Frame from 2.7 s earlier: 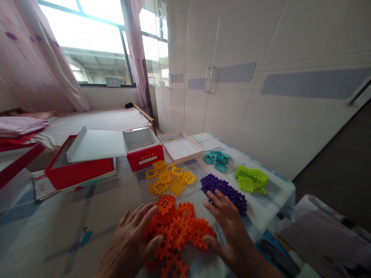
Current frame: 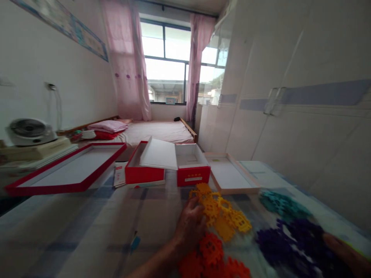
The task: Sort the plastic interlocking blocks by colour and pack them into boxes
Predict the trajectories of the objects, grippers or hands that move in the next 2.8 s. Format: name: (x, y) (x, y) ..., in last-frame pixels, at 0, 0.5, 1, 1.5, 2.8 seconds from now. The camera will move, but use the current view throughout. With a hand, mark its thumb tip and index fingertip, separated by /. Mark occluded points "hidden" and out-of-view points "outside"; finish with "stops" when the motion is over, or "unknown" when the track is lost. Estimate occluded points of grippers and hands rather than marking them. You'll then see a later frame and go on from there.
bunch of purple blocks: hidden (254, 177) (233, 177) stops
bunch of purple blocks: (275, 247) (275, 247) (275, 247) (275, 245) (240, 174)

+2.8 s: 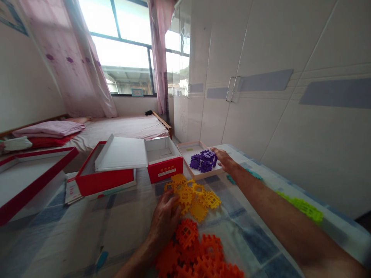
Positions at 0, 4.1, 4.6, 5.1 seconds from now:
magenta box lid with flower design: (32, 178) hidden (200, 155) (201, 154)
left hand: (178, 206)/(181, 198) (153, 196)/(157, 192) stops

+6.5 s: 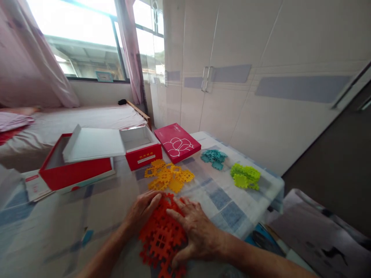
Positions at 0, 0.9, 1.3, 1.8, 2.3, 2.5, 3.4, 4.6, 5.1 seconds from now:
magenta box lid with flower design: (177, 141) (177, 141) (177, 141) (177, 141) (177, 141) (177, 141) (179, 141) (207, 130) (206, 135)
shallow pale pink box base: (179, 151) (179, 151) hidden hidden hidden hidden (180, 149) (206, 137) (206, 142)
bunch of orange blocks: (172, 228) (173, 225) (181, 211) (171, 153) (140, 143) stops
left hand: (160, 194)/(165, 195) (151, 187)/(158, 186) (148, 184)/(155, 184) (148, 183)/(156, 184) (148, 183)/(156, 185) (147, 183)/(154, 180) (174, 149)/(173, 149) (204, 135)/(203, 133) unknown
right hand: (176, 270)/(167, 211) (174, 234)/(173, 220) (179, 207)/(180, 205) (163, 141)/(162, 145) (146, 124)/(148, 124) (181, 134)/(184, 129) (190, 142)/(192, 143) (221, 130)/(217, 132) (219, 134)/(219, 134)

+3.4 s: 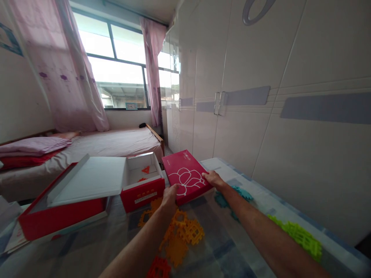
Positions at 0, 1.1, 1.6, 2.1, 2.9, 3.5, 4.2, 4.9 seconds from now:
magenta box lid with flower design: (187, 175) (221, 160) (221, 165) stops
shallow pale pink box base: (188, 185) (221, 169) (221, 174) stops
bunch of orange blocks: (158, 269) (158, 269) (158, 269) (158, 269) (158, 269) (158, 269) outside outside
pile of yellow blocks: (177, 230) (177, 230) (177, 230) (177, 230) (163, 231) (153, 240) (165, 235) (165, 235)
left hand: (180, 186)/(179, 185) (218, 167)/(216, 164) unknown
right hand: (201, 175)/(203, 176) (240, 161)/(234, 162) (237, 164)/(238, 164) (237, 163)/(236, 158) (152, 225)/(161, 201) (154, 235)/(155, 216) outside outside

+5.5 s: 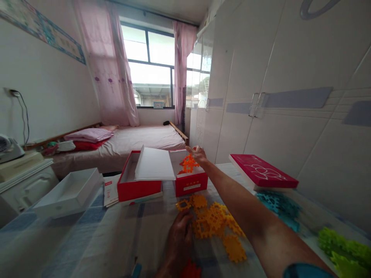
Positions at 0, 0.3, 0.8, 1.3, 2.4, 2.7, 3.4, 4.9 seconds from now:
bunch of orange blocks: (188, 163) (182, 169) (182, 169) (182, 169) (182, 169) (182, 169) (182, 169) hidden
bunch of orange blocks: outside outside outside outside outside outside outside (183, 168)
left hand: (189, 227)/(195, 219) (190, 226)/(196, 219) (189, 227)/(195, 222) (190, 227)/(197, 222) (136, 275)/(140, 271) (129, 268)/(137, 262) outside (176, 258)/(183, 250)
right hand: (188, 147)/(193, 150) (210, 189)/(208, 182) outside outside outside outside outside outside

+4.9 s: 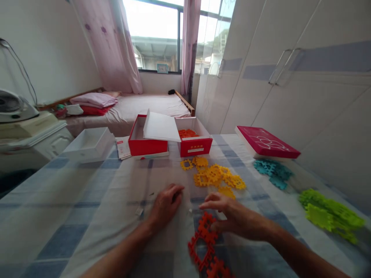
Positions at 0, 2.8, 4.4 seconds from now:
bunch of orange blocks: (206, 246) (231, 195) hidden
left hand: (180, 194)/(186, 191) (181, 151)/(177, 143) (183, 139)/(184, 138)
right hand: (214, 225)/(200, 212) (228, 182)/(227, 179) (203, 131)/(206, 128)

